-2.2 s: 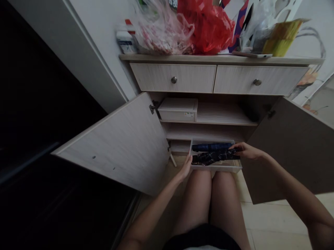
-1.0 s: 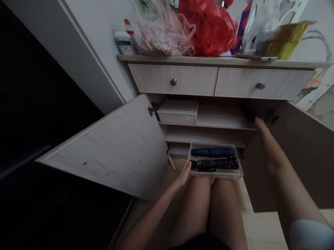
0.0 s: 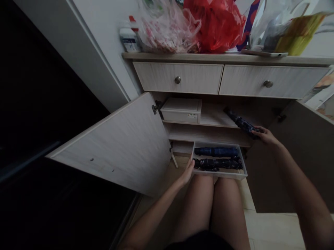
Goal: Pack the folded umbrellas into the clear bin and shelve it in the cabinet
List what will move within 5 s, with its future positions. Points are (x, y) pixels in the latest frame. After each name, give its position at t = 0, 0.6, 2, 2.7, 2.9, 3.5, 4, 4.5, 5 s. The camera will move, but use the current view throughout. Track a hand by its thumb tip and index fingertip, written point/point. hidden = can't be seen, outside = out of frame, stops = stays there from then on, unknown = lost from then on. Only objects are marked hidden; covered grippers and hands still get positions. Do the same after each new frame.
clear plastic bin: (219, 160) (219, 162) hidden (221, 161) (221, 161) (221, 161) (224, 160) (238, 150) (237, 150)
white bin casing box: (182, 110) (182, 110) (182, 110) (184, 110) (188, 110) (193, 113) (189, 115) (184, 138) (185, 139)
blue plaid folded umbrella: (245, 130) (228, 164) (222, 169) stops
left hand: (195, 158)/(196, 153) (195, 158)/(196, 153) (191, 141)/(190, 139) (186, 117)/(187, 109) (190, 114)/(193, 111) (181, 109)/(175, 108) (170, 114)/(171, 117) (158, 139)/(162, 139) (159, 145)/(163, 143)

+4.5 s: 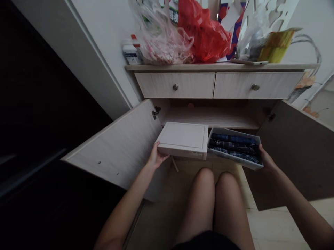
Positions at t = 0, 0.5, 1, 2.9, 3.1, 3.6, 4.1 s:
white bin casing box: (184, 140) (185, 141) (199, 144) (210, 118) (210, 118) (210, 117) (210, 113)
left hand: (159, 142)/(162, 142) (160, 147)/(163, 146) (173, 150)/(176, 149) (194, 120)/(191, 122) (199, 129)/(193, 122) (202, 131)/(198, 122) (202, 125)/(198, 116)
right hand: (258, 143)/(246, 145) (252, 141)/(242, 143) (236, 138)/(226, 141) (241, 111)/(234, 111) (229, 126)/(230, 119) (216, 132)/(220, 122) (215, 126)/(219, 117)

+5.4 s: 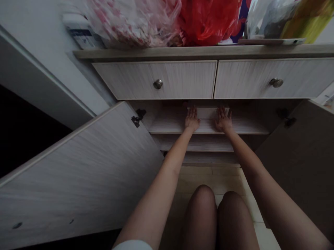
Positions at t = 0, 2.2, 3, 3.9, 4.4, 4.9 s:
white bin casing box: (208, 111) (211, 120) stops
left cabinet door: (81, 177) (146, 168) (173, 144) (173, 138) stops
right cabinet door: (303, 167) hidden (256, 145) (253, 138) stops
left hand: (200, 119)/(196, 109) (134, 212)/(131, 205) (200, 153)/(198, 154) (205, 134)/(205, 135) (205, 130)/(205, 131) (206, 129)/(205, 129)

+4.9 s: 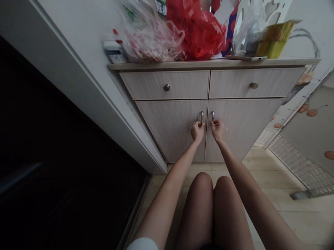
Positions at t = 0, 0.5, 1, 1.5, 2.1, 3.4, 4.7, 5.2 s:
left cabinet door: (176, 131) (176, 131) (176, 131) (176, 131) (176, 131) (161, 149) hidden (112, 158)
right cabinet door: (241, 130) (241, 130) (241, 130) (241, 130) (241, 130) (259, 144) hidden (294, 154)
left hand: (203, 124)/(202, 125) (203, 124)/(203, 125) (204, 124)/(202, 123) (196, 131)/(195, 122) (200, 131)/(198, 122) (160, 169)/(160, 167) unknown
right hand: (212, 121)/(213, 124) (212, 121)/(213, 123) (212, 123)/(214, 121) (227, 135)/(224, 120) (220, 131)/(218, 121) (262, 166)/(262, 166) unknown

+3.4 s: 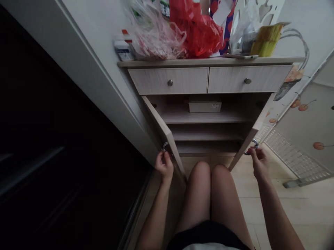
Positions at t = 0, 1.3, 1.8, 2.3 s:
left cabinet door: (164, 139) hidden (122, 144) (122, 144)
right cabinet door: (252, 135) hidden (283, 144) (283, 144)

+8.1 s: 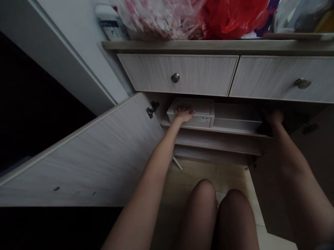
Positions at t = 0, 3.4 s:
left cabinet door: (97, 160) (107, 160)
left hand: (194, 111)/(190, 107) (49, 201)/(72, 174)
right hand: (264, 111)/(269, 112) (270, 137)/(270, 133)

